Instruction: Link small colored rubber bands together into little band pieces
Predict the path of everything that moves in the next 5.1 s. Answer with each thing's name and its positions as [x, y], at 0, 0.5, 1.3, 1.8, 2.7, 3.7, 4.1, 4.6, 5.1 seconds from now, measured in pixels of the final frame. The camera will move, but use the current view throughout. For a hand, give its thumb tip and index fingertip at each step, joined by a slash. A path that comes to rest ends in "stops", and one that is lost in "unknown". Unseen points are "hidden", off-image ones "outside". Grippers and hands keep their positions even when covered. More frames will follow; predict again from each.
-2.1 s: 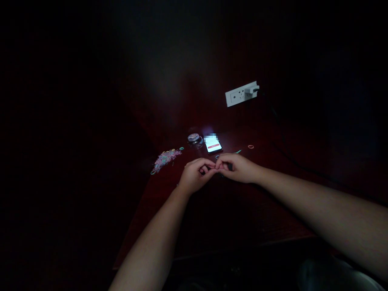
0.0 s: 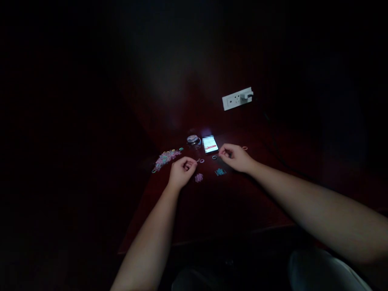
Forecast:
small pale rubber band piece: [198, 162] [179, 182] hidden hidden hidden hidden hidden hidden hidden
left hand: [196, 164]/[196, 164] [177, 185]/[177, 184] [164, 175]/[165, 173] [175, 166]/[175, 165] [212, 153]/[217, 151] [214, 158]/[218, 157] [216, 158]/[215, 151] stops
right hand: [221, 156]/[221, 157] [222, 153]/[223, 154] [221, 155]/[222, 155] [219, 158]/[220, 159] [219, 155]/[215, 149] [219, 156]/[219, 158] stops

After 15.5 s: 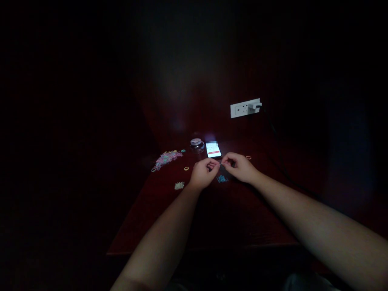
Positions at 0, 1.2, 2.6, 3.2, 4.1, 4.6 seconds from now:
small pale rubber band piece: [221, 164] [221, 164] [219, 164] [219, 166] [174, 187] hidden
left hand: [219, 166]/[220, 165] [219, 166]/[219, 167] [216, 165]/[216, 167] [216, 168]/[216, 170] [171, 188]/[171, 190] [172, 188]/[172, 190]

